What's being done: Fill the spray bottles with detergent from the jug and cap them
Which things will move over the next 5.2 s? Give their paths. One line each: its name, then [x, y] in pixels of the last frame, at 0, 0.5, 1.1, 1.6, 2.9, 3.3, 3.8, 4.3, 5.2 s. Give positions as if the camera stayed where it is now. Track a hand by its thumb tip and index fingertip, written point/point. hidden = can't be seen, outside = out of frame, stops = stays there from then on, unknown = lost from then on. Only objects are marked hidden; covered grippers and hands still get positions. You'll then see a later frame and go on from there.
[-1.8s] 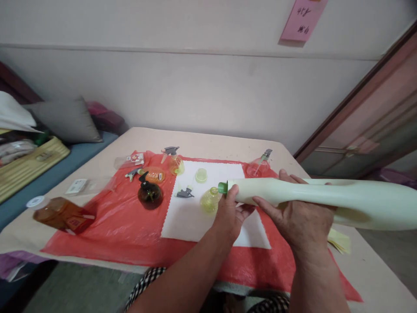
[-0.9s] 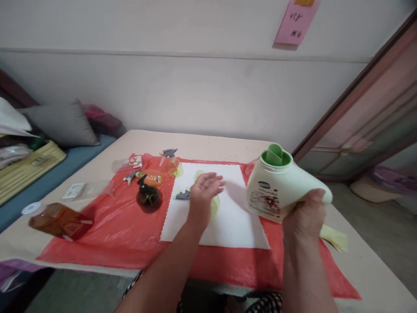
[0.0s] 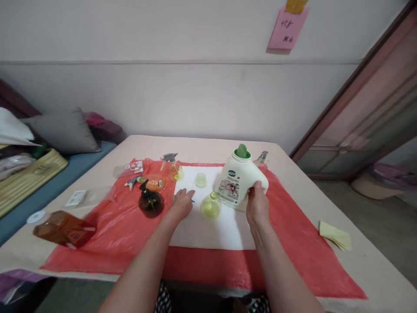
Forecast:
white detergent jug with green spout: [238, 181] [246, 177] stops
clear yellow spray bottle body: [211, 206] [211, 206] [211, 206] [212, 205] [229, 218] [237, 224] [239, 232] [238, 231] [248, 220]
gray and pale green trigger spray head: [192, 201] [188, 192] [214, 221] [338, 204] [286, 202] [291, 197] [291, 197] [289, 196] [310, 190]
left hand: [189, 204]/[195, 195] [185, 193]/[187, 187] [217, 240]/[207, 208] [219, 216]/[204, 190] [233, 236]/[224, 201] [246, 245]/[238, 209] [248, 250]/[246, 215] [246, 247]/[245, 214] [243, 228]/[234, 204]
right hand: [259, 181]/[251, 178] [245, 192]/[245, 194] [222, 212]/[218, 196] [298, 184]/[298, 179] [256, 203]/[254, 194] [264, 204]/[254, 195] [266, 203]/[256, 196] [264, 202]/[255, 195] [276, 190]/[265, 192]

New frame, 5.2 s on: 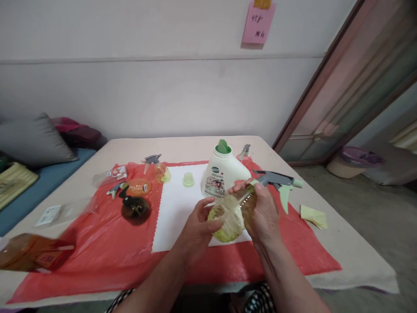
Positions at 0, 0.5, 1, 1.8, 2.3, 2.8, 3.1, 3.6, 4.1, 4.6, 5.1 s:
clear yellow spray bottle body: [231, 215] [228, 215] [227, 212] [233, 216] [227, 210] [221, 206] [223, 209] [219, 206] [213, 205] [212, 206] [211, 208]
gray and pale green trigger spray head: [277, 180] [284, 184] [284, 184] [287, 183] [276, 178] [263, 172] [273, 184] [281, 183] [249, 181] stops
left hand: [224, 224]/[217, 200] [212, 204]/[231, 216] [227, 226]/[217, 201] [215, 204]/[235, 214] [232, 229]/[218, 201] [214, 209]/[214, 195] [221, 221]/[209, 196] [202, 198]/[206, 195] [198, 195]/[197, 193] [197, 196]/[198, 195] [196, 195]/[201, 197]
right hand: [253, 182]/[244, 185] [264, 186]/[250, 183] [259, 185]/[252, 183] [262, 186]/[253, 184] [260, 183]/[258, 177] [259, 182]/[244, 176] [257, 190]/[250, 183] [255, 189]/[258, 182] [238, 189]/[237, 182] [245, 190]/[240, 181] [246, 192]/[240, 183]

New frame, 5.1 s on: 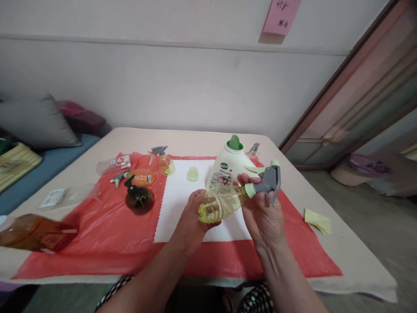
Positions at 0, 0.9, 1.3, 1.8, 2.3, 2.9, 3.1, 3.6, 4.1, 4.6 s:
clear yellow spray bottle body: [220, 204] [221, 201] [243, 206] [237, 206] [243, 209] [243, 208] [242, 210] [242, 210] [240, 200] [282, 182]
gray and pale green trigger spray head: [270, 180] [269, 179] [287, 180] [287, 179] [291, 179] [285, 176] [290, 176] [283, 172] [285, 168] [320, 171]
left hand: [206, 190]/[208, 192] [218, 210]/[202, 193] [246, 233]/[218, 191] [225, 205]/[227, 198] [228, 206]/[219, 190] [246, 235]/[227, 197] [232, 211]/[222, 191] [235, 213]/[236, 207] [243, 215]/[225, 187] [238, 210]/[233, 206]
right hand: [263, 191]/[255, 182] [264, 184]/[257, 180] [285, 181]/[274, 183] [282, 183]/[272, 180] [290, 183]/[279, 183] [287, 182]/[272, 180] [292, 182]/[278, 181] [286, 180]/[272, 178] [263, 182]/[259, 175] [296, 174]/[298, 176]

